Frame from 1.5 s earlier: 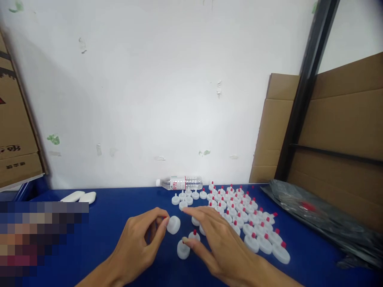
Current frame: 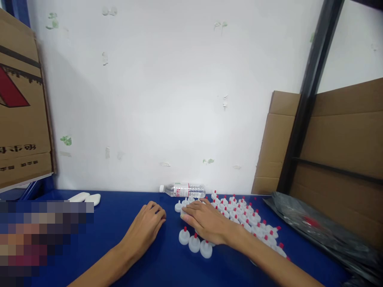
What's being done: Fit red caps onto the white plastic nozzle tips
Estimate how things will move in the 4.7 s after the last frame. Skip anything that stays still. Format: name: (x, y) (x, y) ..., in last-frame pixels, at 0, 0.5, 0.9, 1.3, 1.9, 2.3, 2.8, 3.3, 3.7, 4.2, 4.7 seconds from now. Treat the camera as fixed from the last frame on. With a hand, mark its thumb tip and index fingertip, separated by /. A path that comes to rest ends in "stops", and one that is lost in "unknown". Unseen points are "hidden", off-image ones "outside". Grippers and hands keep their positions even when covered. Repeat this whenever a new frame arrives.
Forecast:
white plastic nozzle tip: (184, 215) (189, 230) (189, 238) (185, 236) (183, 232) (174, 243) stops
white plastic nozzle tip: (192, 208) (192, 208) (192, 208) (192, 208) (192, 208) (192, 208) (196, 207) (188, 212) (182, 220) (180, 219) (176, 223)
small red cap: (169, 220) (180, 224) (181, 232) (178, 235) (176, 235) stops
small red cap: hidden hidden hidden hidden hidden hidden hidden (165, 211) (175, 216) (175, 217) hidden
left hand: (163, 216)/(166, 222) (180, 222)/(182, 224) (183, 230)/(184, 233) (177, 234)/(178, 249) (176, 220)/(176, 234) (167, 215)/(164, 228) (159, 217)/(160, 218) (165, 211)/(167, 212) (175, 216)/(178, 217) (173, 216)/(176, 219) (170, 219)/(170, 235)
right hand: (183, 215)/(186, 220) (189, 240)/(184, 234) (189, 244)/(185, 233) (191, 240)/(184, 244) (186, 237)/(185, 228) (189, 206)/(192, 212) (187, 207)/(191, 208) (188, 218)/(181, 211) (183, 228)/(179, 224) (187, 225)/(182, 231) (191, 235)/(176, 234)

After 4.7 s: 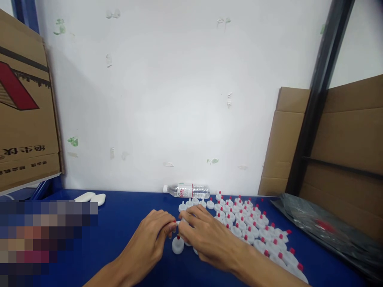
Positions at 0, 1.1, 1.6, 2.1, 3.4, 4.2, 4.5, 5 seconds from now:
white plastic nozzle tip: (180, 225) (194, 218) stops
white plastic nozzle tip: (202, 204) hidden hidden (199, 206) (182, 214) (203, 217) stops
small red cap: hidden hidden (161, 226) hidden (175, 212) hidden hidden hidden
left hand: (174, 220)/(173, 237) (155, 223)/(157, 226) (156, 226)/(162, 229) (162, 224)/(165, 229) (172, 216)/(176, 214) (163, 221)/(166, 230) stops
right hand: (196, 237)/(180, 236) (196, 205)/(193, 203) (198, 206)/(199, 211) (197, 211)/(195, 207) (197, 223)/(181, 222) (196, 202)/(193, 200) (194, 203)/(191, 205) (195, 204)/(195, 209)

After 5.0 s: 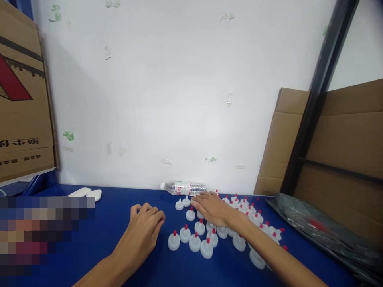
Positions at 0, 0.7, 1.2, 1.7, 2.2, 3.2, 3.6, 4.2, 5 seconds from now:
white plastic nozzle tip: (194, 202) (180, 213) (178, 212) (174, 215) (185, 202) hidden hidden hidden (198, 204)
white plastic nozzle tip: (186, 202) (186, 202) (186, 202) (186, 202) (186, 202) (186, 202) (189, 203) (179, 212) (174, 219)
small red cap: hidden (170, 209) (170, 211) (176, 198) (181, 187) hidden hidden hidden (199, 199)
small red cap: hidden hidden hidden hidden hidden hidden hidden (168, 208) (168, 217)
left hand: (161, 218)/(164, 225) (172, 205)/(172, 209) (169, 211)/(169, 221) (170, 211)/(165, 234) (156, 198)/(154, 209) (152, 211)/(152, 216) (160, 202)/(163, 205) (170, 206)/(170, 210) (171, 214)/(164, 233)
right hand: (192, 202)/(191, 207) (178, 224)/(179, 219) (182, 219)/(182, 227) (186, 225)/(176, 236) (182, 208)/(176, 195) (187, 205)/(182, 204) (186, 206)/(184, 204) (177, 217)/(174, 217) (185, 224)/(173, 232)

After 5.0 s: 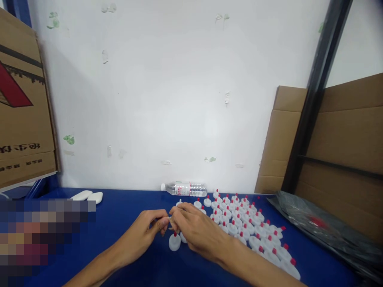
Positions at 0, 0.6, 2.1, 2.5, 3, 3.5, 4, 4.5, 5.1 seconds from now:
white plastic nozzle tip: (174, 220) hidden hidden hidden hidden hidden (188, 210) (188, 210) hidden
white plastic nozzle tip: (180, 204) (180, 204) (178, 213) (176, 217) (173, 221) (168, 208) (172, 229) hidden hidden
small red cap: (168, 218) hidden hidden hidden (188, 202) (188, 202) (188, 202) (188, 202) hidden
small red cap: hidden hidden (166, 207) (168, 215) (167, 219) (161, 204) (171, 221) hidden hidden
bunch of red-capped white nozzles: (247, 223) (247, 223) (247, 223) (247, 223) (247, 223) (247, 223) (247, 223) (247, 223) (238, 229)
left hand: (171, 215)/(164, 234) (146, 218)/(140, 226) (164, 208)/(168, 207) (166, 213)/(172, 217) (167, 216)/(166, 231) (163, 201)/(164, 208) (171, 218)/(174, 218) (184, 208)/(180, 197) (204, 200)/(203, 195)
right hand: (185, 225)/(173, 233) (185, 204)/(183, 208) (176, 221)/(171, 217) (178, 224)/(175, 223) (185, 228)/(176, 235) (180, 213)/(170, 200) (186, 202)/(187, 212) (243, 185)/(240, 186) (219, 190)/(215, 188)

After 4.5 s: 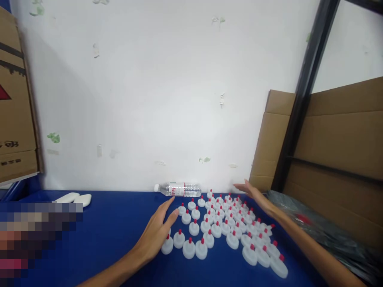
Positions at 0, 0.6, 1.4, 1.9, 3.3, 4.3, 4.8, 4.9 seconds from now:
bunch of red-capped white nozzles: (235, 226) (231, 229) (229, 231) (228, 233) (213, 239) (201, 238) (186, 229) (187, 230)
left hand: (178, 209)/(175, 198) (199, 200)/(198, 195) (192, 199)/(198, 197) (200, 198)/(199, 192) (184, 230)/(184, 204) unknown
right hand: (236, 185)/(234, 185) (214, 190)/(209, 188) (205, 194)/(202, 192) (214, 190)/(209, 197) (208, 190)/(206, 189) (215, 185)/(212, 184) (216, 187)/(212, 185) (213, 190)/(210, 187)

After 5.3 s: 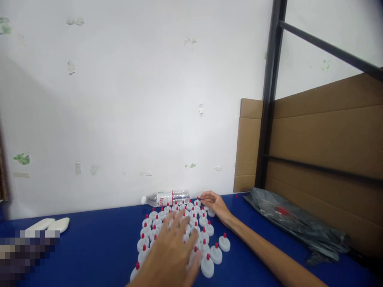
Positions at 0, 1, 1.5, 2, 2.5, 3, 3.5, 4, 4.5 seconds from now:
left hand: (196, 251)/(197, 231) (137, 215)/(141, 209) (125, 222)/(120, 213) (124, 224)/(120, 213) stops
right hand: (202, 195)/(200, 192) (201, 196)/(199, 193) (206, 203)/(207, 198) unknown

